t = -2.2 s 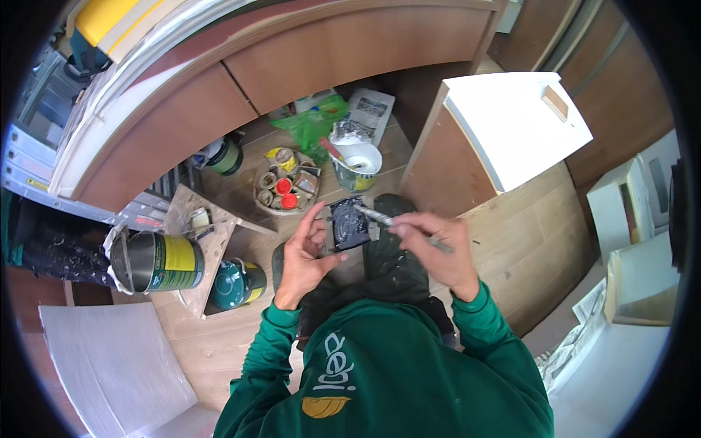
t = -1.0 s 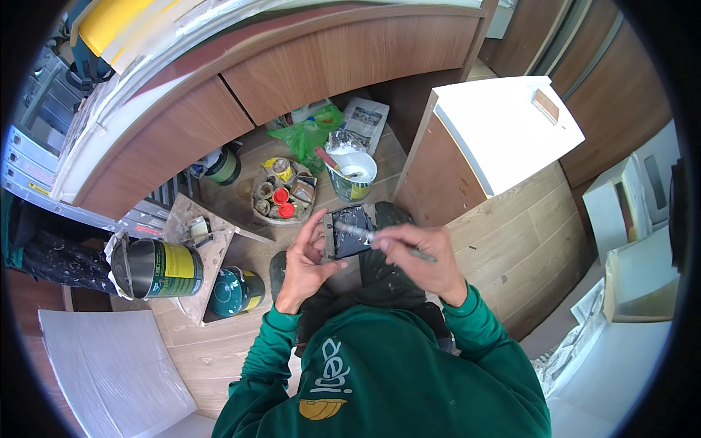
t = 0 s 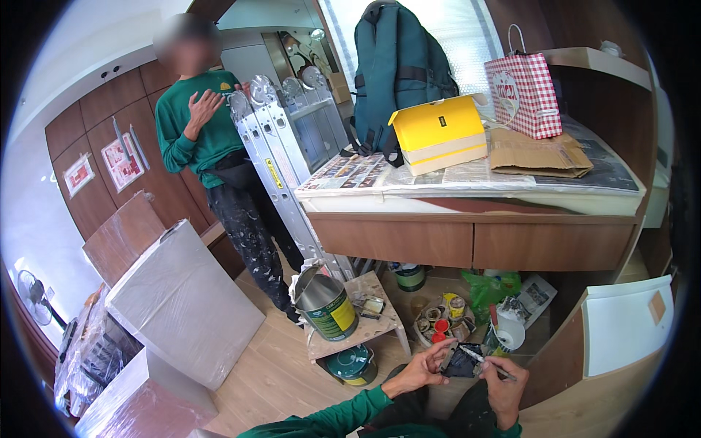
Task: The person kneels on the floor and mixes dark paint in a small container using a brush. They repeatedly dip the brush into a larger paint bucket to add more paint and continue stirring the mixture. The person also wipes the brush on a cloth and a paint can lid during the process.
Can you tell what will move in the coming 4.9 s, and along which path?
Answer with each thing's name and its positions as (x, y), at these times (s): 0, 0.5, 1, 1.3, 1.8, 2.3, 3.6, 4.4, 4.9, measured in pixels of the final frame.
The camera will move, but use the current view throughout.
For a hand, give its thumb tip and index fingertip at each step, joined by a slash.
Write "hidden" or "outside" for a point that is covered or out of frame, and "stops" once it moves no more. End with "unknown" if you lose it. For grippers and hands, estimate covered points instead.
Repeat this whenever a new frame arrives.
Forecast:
small square container of dark paint: (463, 360) (461, 358) (463, 361) (465, 362) (469, 362) (477, 358) (479, 357) (483, 364) (480, 377)
thin paint brush: (486, 364) (477, 371) (486, 368) (490, 367) (497, 373) (487, 379) (502, 378) (498, 391) (506, 395)
left hand: (446, 382)/(456, 337) (446, 378)/(452, 335) (447, 381)/(455, 340) (447, 381)/(457, 339) (451, 383)/(460, 341) (457, 384)/(465, 341) (465, 385)/(464, 338) (461, 391)/(473, 344) (452, 394)/(478, 351)
right hand: (487, 365)/(484, 363) (481, 367)/(479, 366) (489, 373)/(486, 370) (493, 374)/(489, 368) (494, 375)/(491, 371) (491, 378)/(490, 372) (501, 380)/(504, 372) (498, 392)/(498, 386) (511, 394)/(504, 392)

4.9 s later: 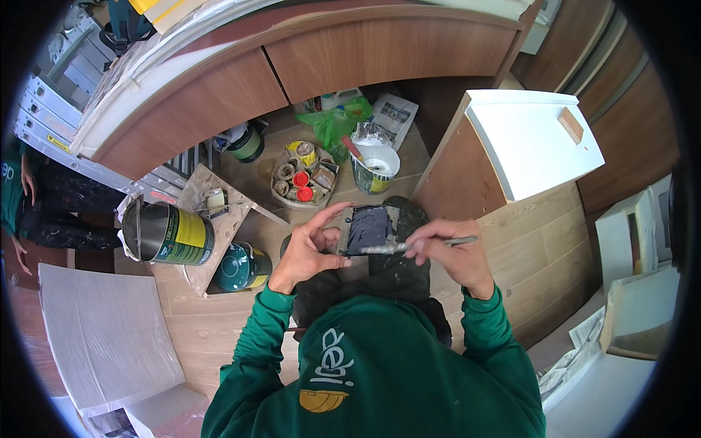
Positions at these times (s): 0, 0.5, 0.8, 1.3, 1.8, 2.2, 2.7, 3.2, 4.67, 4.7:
small square container of dark paint: (369, 230) (372, 239) (367, 242) (370, 249) (370, 254) (369, 248) (360, 253) (372, 248) (418, 281) (418, 281)
thin paint brush: (414, 245) (416, 233) (416, 230) (406, 241) (400, 244) (400, 238) (388, 251) (402, 246) (451, 275) (450, 275)
small crumpled cloth scrap: hidden hidden hidden hidden hidden hidden hidden (193, 190) (352, 247) (350, 253)
left hand: (348, 262)/(348, 201) (347, 268)/(357, 209) (347, 269)/(353, 206) (345, 279)/(355, 219) (293, 284)/(282, 245) (221, 261)/(215, 254) (214, 180)/(211, 185) (200, 183)/(199, 182) (354, 269)/(355, 259) (353, 270)/(354, 261)
right hand: (420, 242)/(409, 243) (416, 234)/(407, 235) (421, 229)/(413, 228) (412, 224)/(402, 209) (397, 229)/(381, 228) (395, 221)/(383, 218) (388, 232)/(378, 225) (401, 228)/(391, 222) (447, 263)/(434, 257) (447, 263)/(435, 257)

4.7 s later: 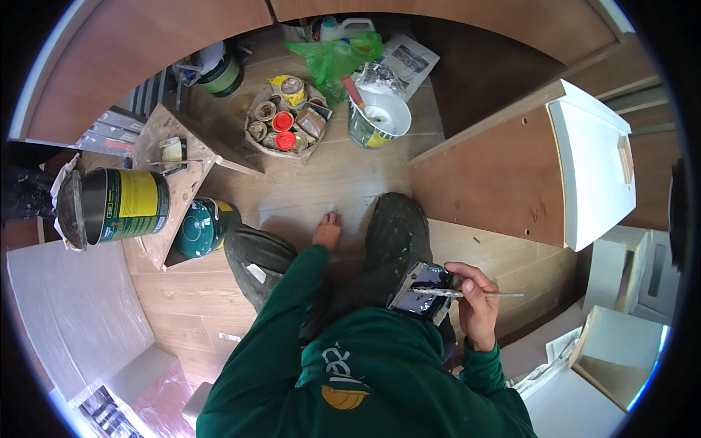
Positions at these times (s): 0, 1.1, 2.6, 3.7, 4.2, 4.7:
small square container of dark paint: (424, 292) (329, 255) (318, 246) (355, 232) (360, 219) (375, 216)
thin paint brush: (464, 293) (373, 239) (396, 258) (444, 284) (466, 274) (462, 288)
small crumpled cloth scrap: (331, 210) (280, 236) (267, 268) (309, 242) hidden hidden
left hand: (333, 231)/(335, 220) (266, 248)/(270, 232) (313, 298)/(276, 206) (340, 276)/(325, 194) (353, 263)/(343, 174) (368, 262)/(365, 178)
right hand: (465, 280)/(448, 264) (365, 225)/(343, 221) (389, 245)/(383, 231) (424, 299)/(421, 287) (457, 283)/(450, 269) (449, 298)/(442, 284)

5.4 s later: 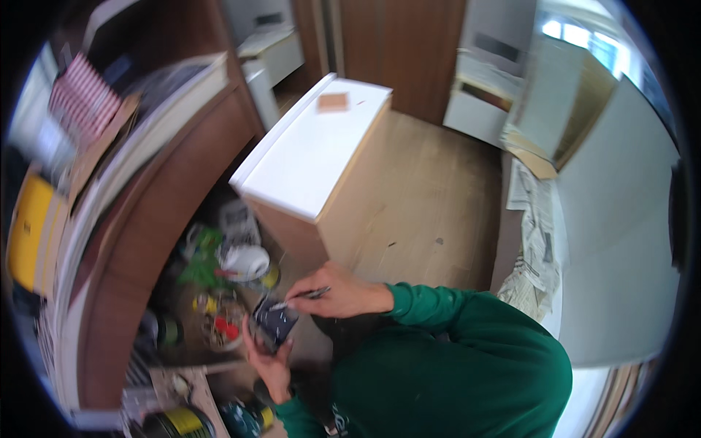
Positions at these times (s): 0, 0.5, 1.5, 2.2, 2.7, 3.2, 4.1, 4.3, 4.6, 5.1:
small square container of dark paint: (274, 321) (274, 321) (268, 316) (236, 371) outside outside outside outside outside (250, 431)
thin paint brush: (296, 299) (303, 300) (316, 304) (272, 355) (224, 379) (222, 376) (222, 366) (225, 371) (218, 359) (218, 356)
small crumpled cloth scrap: hidden (268, 346) (272, 345) (252, 394) outside outside outside outside outside outside
left hand: (292, 341)/(245, 312) (299, 341)/(250, 314) (292, 335)/(240, 316) (262, 380)/(218, 382) outside outside outside outside outside (271, 431)/outside
right hand: (298, 308)/(294, 304) (302, 309)/(296, 305) (322, 302)/(312, 300) (273, 353)/(266, 354) (223, 382)/(220, 381) (222, 378)/(218, 378) (224, 368)/(217, 366) (225, 373)/(218, 371) (220, 359)/(216, 357) (218, 356)/(216, 356)

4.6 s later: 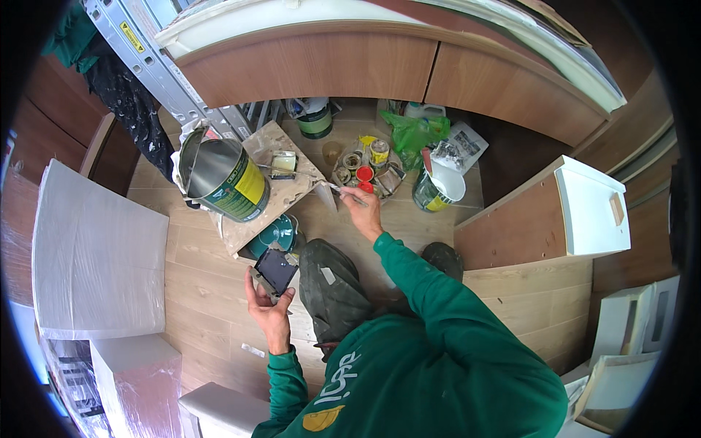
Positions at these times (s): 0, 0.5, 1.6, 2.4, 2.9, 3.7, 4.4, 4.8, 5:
small square container of dark paint: (275, 270) (288, 263) (295, 260) (356, 236) (375, 239) (370, 217) (381, 211) (373, 207) (364, 209)
thin paint brush: (342, 192) (344, 190) (335, 201) (418, 256) (421, 242) (443, 256) (446, 262) (460, 260) (452, 260)
small crumpled cloth scrap: (264, 292) (275, 286) (281, 283) (336, 261) (351, 261) hidden hidden hidden hidden
left hand: (292, 291)/(248, 265) (303, 285)/(260, 257) (310, 284)/(267, 252) (361, 266)/(329, 219) (376, 268)/(352, 218) (367, 249)/(350, 201) (382, 233)/(366, 193) (369, 226)/(359, 191) (356, 220)/(349, 188)
right hand: (344, 194)/(342, 188) (345, 189)/(341, 187) (334, 204)/(332, 196) (419, 256)/(411, 249) (421, 247)/(418, 243) (439, 258)/(434, 251) (444, 265)/(439, 256) (462, 260)/(452, 253) (454, 259)/(442, 255)

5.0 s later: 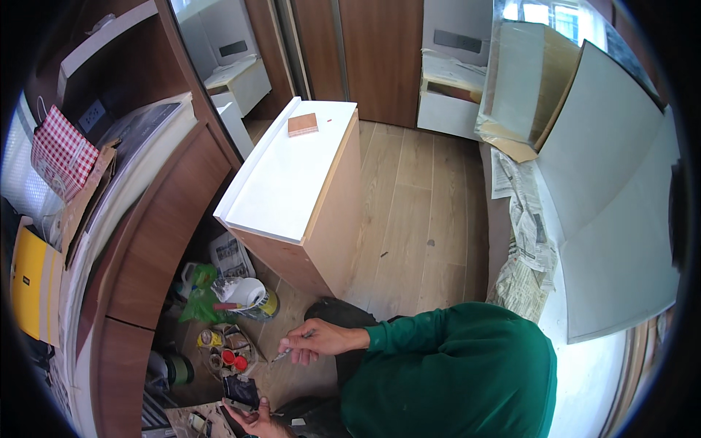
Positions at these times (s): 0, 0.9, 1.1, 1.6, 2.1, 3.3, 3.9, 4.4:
small square container of dark paint: (240, 392) (272, 385) (276, 383) (286, 386) (280, 375) (278, 374) (263, 393) (272, 394)
thin paint brush: (291, 348) (292, 348) (269, 349) (265, 361) (261, 347) (258, 348) (244, 366) (251, 367)
small crumpled cloth scrap: hidden hidden (280, 410) (289, 413) (307, 416) (295, 401) (295, 420) outside
left hand: (247, 403)/(221, 397) (298, 398)/(246, 389) (300, 396)/(249, 385) (310, 403)/(260, 387) (308, 414)/(302, 409) (301, 396)/(295, 397) (293, 420)/(287, 412) (263, 432)/(254, 419)
right hand: (288, 350)/(286, 354) (315, 355)/(291, 356) (309, 382)/(269, 356) (309, 394)/(267, 369) (302, 382)/(263, 357) (298, 384)/(264, 358) (283, 403)/(248, 376) (295, 404)/(253, 378)

